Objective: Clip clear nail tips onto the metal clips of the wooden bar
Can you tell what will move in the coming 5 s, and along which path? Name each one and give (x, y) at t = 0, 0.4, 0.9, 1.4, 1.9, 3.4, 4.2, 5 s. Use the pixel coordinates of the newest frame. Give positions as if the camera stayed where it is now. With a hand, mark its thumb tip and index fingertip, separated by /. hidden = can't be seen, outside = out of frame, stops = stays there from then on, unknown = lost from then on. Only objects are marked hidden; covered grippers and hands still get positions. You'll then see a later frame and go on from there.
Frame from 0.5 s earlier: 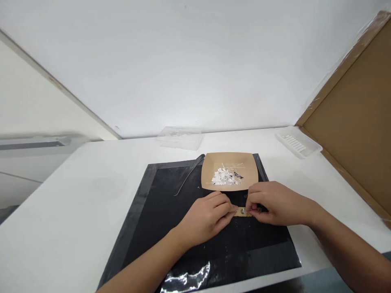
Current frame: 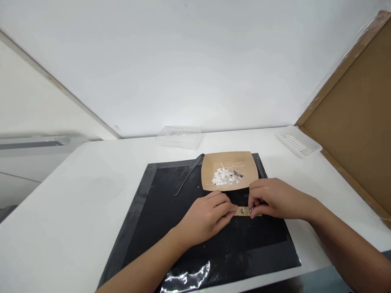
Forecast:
right hand: (251, 216)/(254, 212) (250, 218)/(254, 215) (250, 216)/(252, 216) (261, 220)/(257, 214) (260, 212)/(258, 212) (262, 214)/(260, 212) (259, 210)/(256, 209) (259, 208)/(257, 208)

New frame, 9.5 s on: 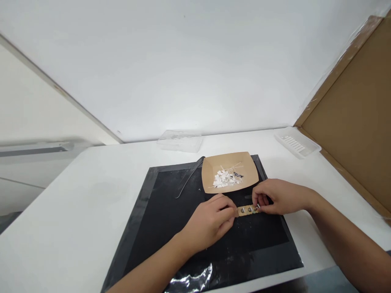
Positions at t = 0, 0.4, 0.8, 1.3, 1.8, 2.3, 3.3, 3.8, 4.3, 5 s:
left hand: (233, 214)/(235, 219) (234, 212)/(240, 208) (235, 212)/(241, 209) (235, 212)/(239, 210) (235, 211)/(238, 210) (234, 212)/(234, 208) (231, 212)/(232, 211) (224, 212)/(230, 211) stops

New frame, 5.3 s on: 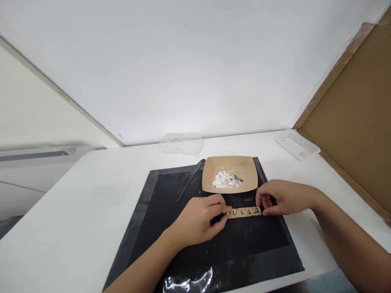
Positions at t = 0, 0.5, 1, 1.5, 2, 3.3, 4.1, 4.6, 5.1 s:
black nail file: (197, 173) (197, 173) (197, 173) (197, 173) (197, 173) (195, 170) (196, 161) (216, 173) (225, 185)
clear nail tip: (248, 199) (248, 199) (248, 200) (257, 201) hidden hidden (255, 174) (255, 163) (255, 165)
left hand: (226, 215)/(233, 213) (221, 200)/(222, 196) (213, 198)/(221, 192) (218, 192)/(222, 192) (220, 195)/(223, 196) (187, 179)/(181, 183) (187, 171)/(186, 173) (208, 193)/(215, 185) (213, 200)/(214, 202)
right hand: (265, 215)/(260, 210) (260, 200)/(253, 201) (254, 202)/(248, 201) (261, 203)/(262, 202) (271, 205)/(260, 200) (274, 196)/(264, 198) (264, 171)/(257, 178) (264, 164)/(255, 166) (262, 166)/(254, 167)

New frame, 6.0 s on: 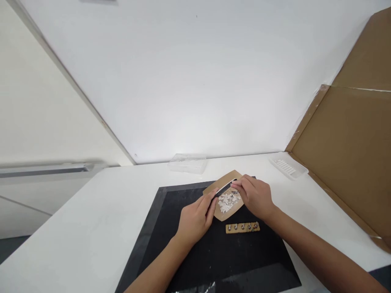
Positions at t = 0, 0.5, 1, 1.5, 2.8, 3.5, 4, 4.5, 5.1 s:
clear nail tip: (232, 184) (230, 186) (232, 186) (232, 186) (228, 184) (225, 188) (224, 192) (223, 191) (225, 185)
right hand: (234, 186)/(235, 188) (234, 185)/(232, 188) (236, 187)/(232, 190) (235, 186)/(236, 194) (229, 187)/(230, 195) (227, 189)/(229, 197) (228, 188)/(230, 195) (226, 189)/(229, 198) (228, 187)/(231, 195)

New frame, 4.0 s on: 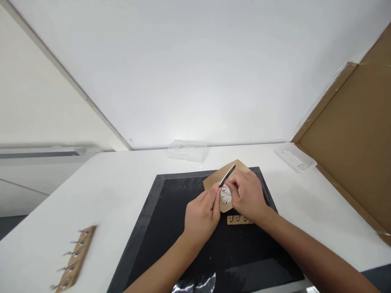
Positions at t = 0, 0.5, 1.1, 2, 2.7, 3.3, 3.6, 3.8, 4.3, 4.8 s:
black nail file: (225, 178) (224, 178) (223, 177) (225, 181) (193, 176) (201, 178) stops
clear nail tip: (225, 182) (224, 182) (227, 175) (222, 186) (231, 182) (230, 185) (225, 192) (225, 196) (227, 203) (227, 203)
left hand: (218, 193)/(223, 186) (218, 192)/(222, 186) (217, 193)/(221, 186) (217, 194)/(222, 189) (191, 182)/(189, 178) (208, 192)/(215, 191) (219, 196)/(229, 192) (222, 198)/(230, 197) (226, 202)/(232, 203) (227, 203)/(229, 213)
right hand: (230, 179)/(232, 187) (228, 180)/(231, 189) (230, 178)/(233, 186) (228, 180)/(231, 188) (233, 181)/(237, 187) (235, 185)/(237, 192) (231, 194)/(233, 201) (232, 198)/(232, 205) (228, 207)/(232, 214) (225, 206)/(231, 203)

